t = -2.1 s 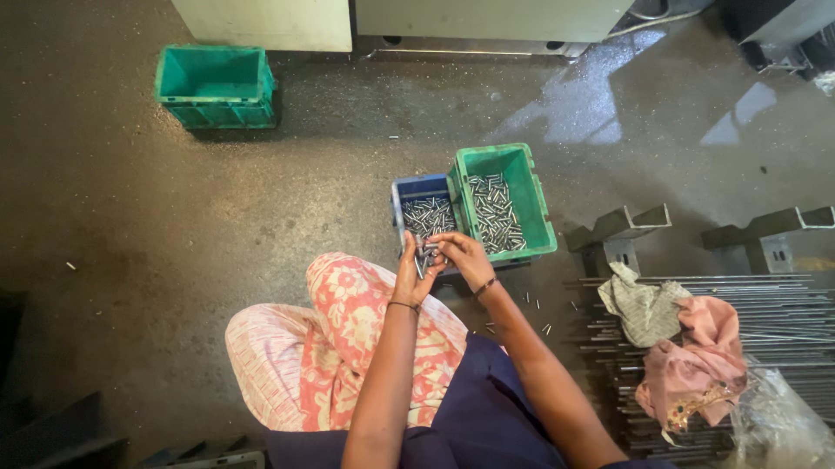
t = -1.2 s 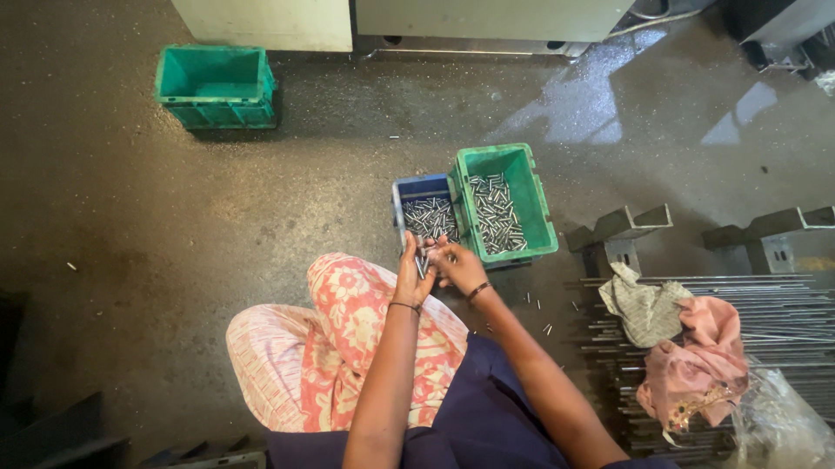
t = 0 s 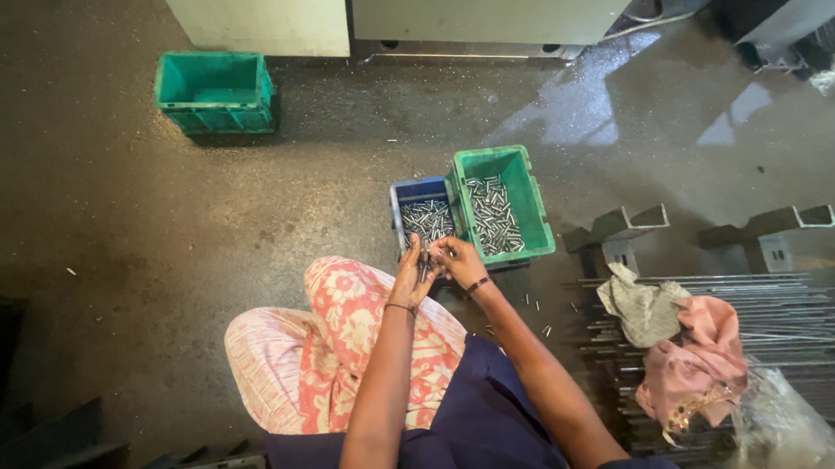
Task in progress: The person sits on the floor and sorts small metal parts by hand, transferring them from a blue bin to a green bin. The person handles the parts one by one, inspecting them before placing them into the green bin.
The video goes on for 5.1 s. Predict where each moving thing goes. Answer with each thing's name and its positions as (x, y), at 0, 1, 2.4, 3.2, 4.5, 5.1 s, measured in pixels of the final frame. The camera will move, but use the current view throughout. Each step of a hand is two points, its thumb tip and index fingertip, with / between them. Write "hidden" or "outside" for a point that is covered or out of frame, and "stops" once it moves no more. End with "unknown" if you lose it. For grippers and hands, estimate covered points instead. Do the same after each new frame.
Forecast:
left hand: (413, 236)/(433, 246) (414, 238)/(427, 248) (414, 236)/(435, 245) (412, 236)/(437, 236) (417, 238)/(439, 240) (399, 234)/(426, 228)
right hand: (433, 252)/(431, 248) (455, 245)/(446, 259) (435, 249)/(433, 245) stops

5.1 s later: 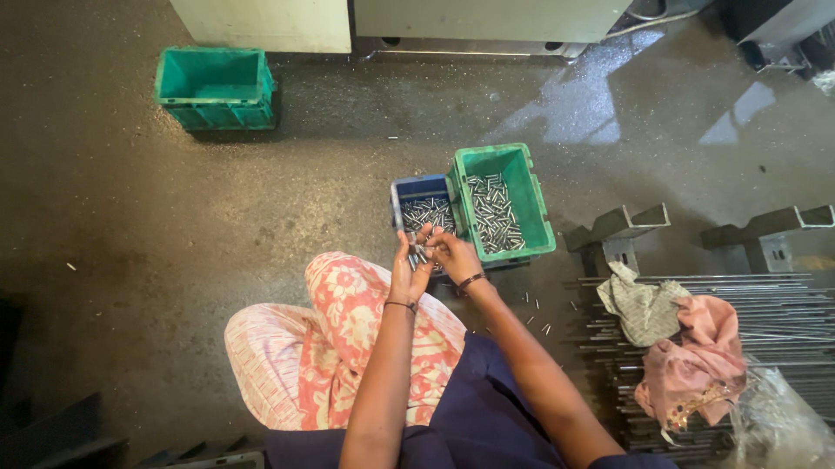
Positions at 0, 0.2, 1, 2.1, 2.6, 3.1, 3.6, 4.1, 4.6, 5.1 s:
left hand: (399, 232)/(427, 226) (400, 233)/(427, 227) (407, 232)/(429, 236) (420, 233)/(440, 239) (403, 233)/(427, 229) (408, 231)/(438, 230) stops

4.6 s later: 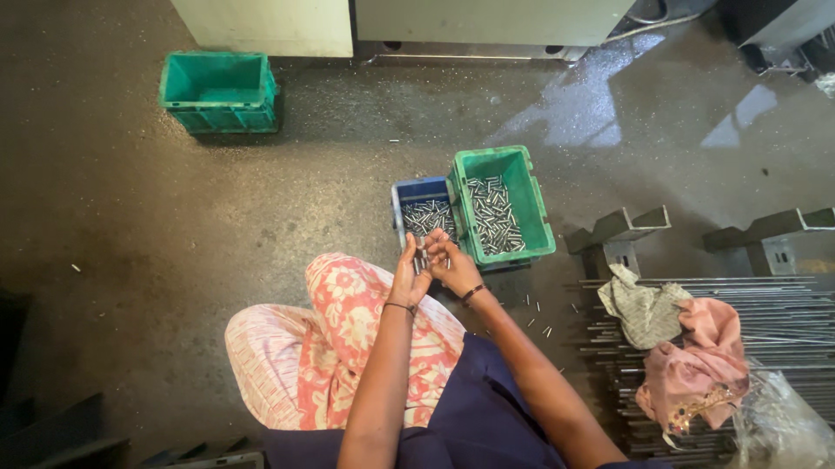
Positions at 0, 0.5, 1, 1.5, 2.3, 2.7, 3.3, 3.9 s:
left hand: (407, 233)/(438, 232) (414, 234)/(443, 234) (414, 234)/(443, 237) (407, 236)/(437, 236) (420, 238)/(442, 243) (422, 240)/(433, 250) (419, 239)/(438, 249) (424, 238)/(440, 250)
right hand: (432, 267)/(434, 254) (439, 250)/(434, 246) (449, 244)/(438, 248) (440, 253)/(436, 251) (439, 256)/(437, 250) (441, 253)/(443, 258) (439, 257)/(439, 252) (440, 261)/(437, 261)

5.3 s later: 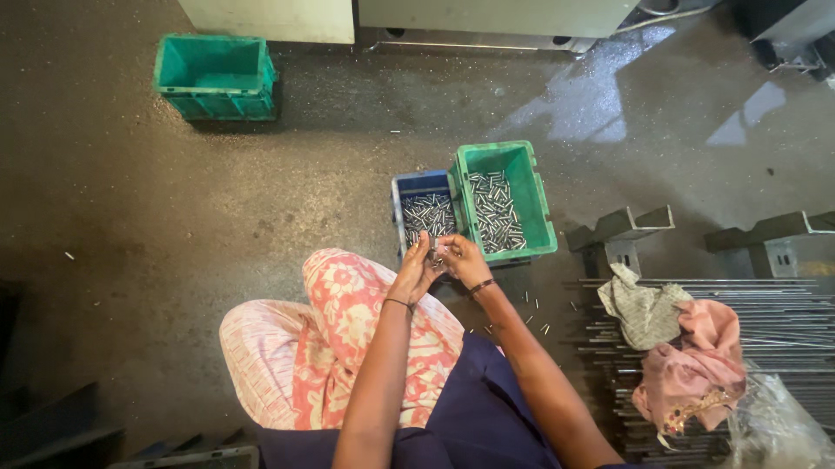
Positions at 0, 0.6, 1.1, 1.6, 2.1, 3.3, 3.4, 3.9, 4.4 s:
handful of small metal pins: (434, 261) (431, 241) (438, 230) (438, 233) (440, 233) (421, 258) (422, 258) hidden hidden
handful of small metal pins: hidden hidden hidden hidden hidden (503, 219) (503, 220) (430, 261) (411, 271)
left hand: (422, 236)/(443, 241) (415, 226)/(430, 231) (422, 222)/(436, 226) (423, 223)/(435, 227) (424, 224)/(436, 229) (408, 243)/(418, 245) (409, 243)/(419, 245) (414, 241)/(426, 237) (399, 246)/(413, 248)
right hand: (439, 251)/(437, 244) (468, 214)/(471, 206) (461, 208)/(476, 189) (459, 235)/(457, 224) (457, 249)/(453, 231) (518, 194)/(506, 199) (516, 196)/(505, 201) (443, 243)/(433, 241) (399, 278)/(398, 271)

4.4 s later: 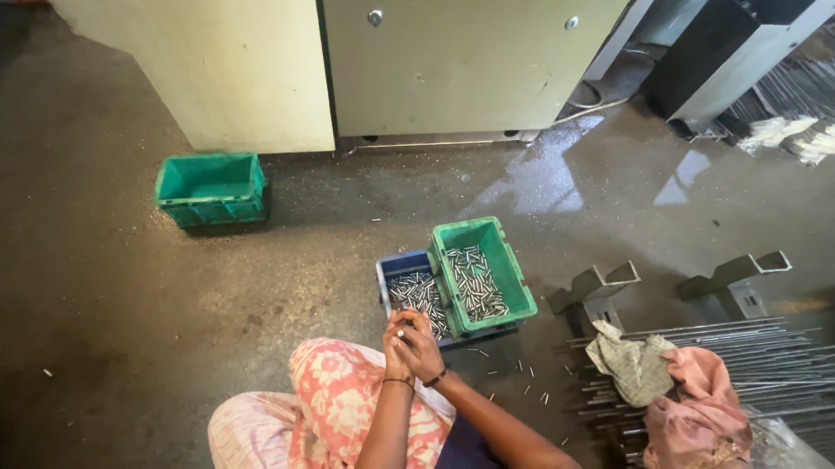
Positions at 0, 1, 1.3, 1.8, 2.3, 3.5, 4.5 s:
left hand: (392, 315)/(406, 315) (402, 309)/(424, 315) (404, 310)/(421, 315) (409, 309)/(426, 317) (401, 311)/(422, 322) (407, 309)/(426, 318) (388, 311)/(409, 312)
right hand: (395, 343)/(393, 336) (433, 316)/(438, 305) (434, 319)/(430, 314) (431, 319)/(429, 312) (421, 342)/(423, 328) (429, 321)/(427, 316) (433, 320)/(432, 313)

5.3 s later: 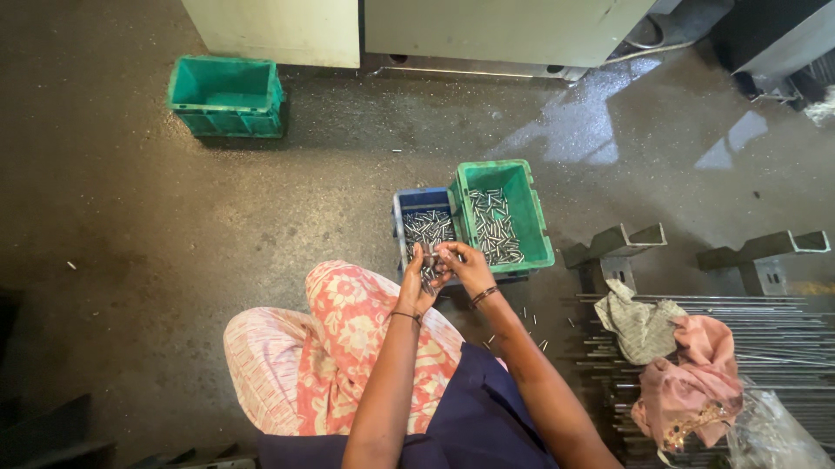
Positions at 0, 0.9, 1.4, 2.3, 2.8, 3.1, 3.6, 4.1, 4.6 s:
left hand: (415, 245)/(439, 253) (405, 244)/(427, 250) (404, 243)/(429, 243) (418, 244)/(438, 256) (396, 245)/(409, 249) (397, 244)/(415, 249) (414, 244)/(434, 252) (399, 243)/(419, 252) (409, 243)/(428, 255)
right hand: (442, 252)/(437, 250) (435, 263)/(446, 256) (434, 263)/(441, 265) (439, 257)/(435, 251) (427, 277)/(429, 267) (429, 268)/(424, 267) (435, 253)/(432, 251) (429, 277)/(431, 268) (438, 256)/(437, 253)

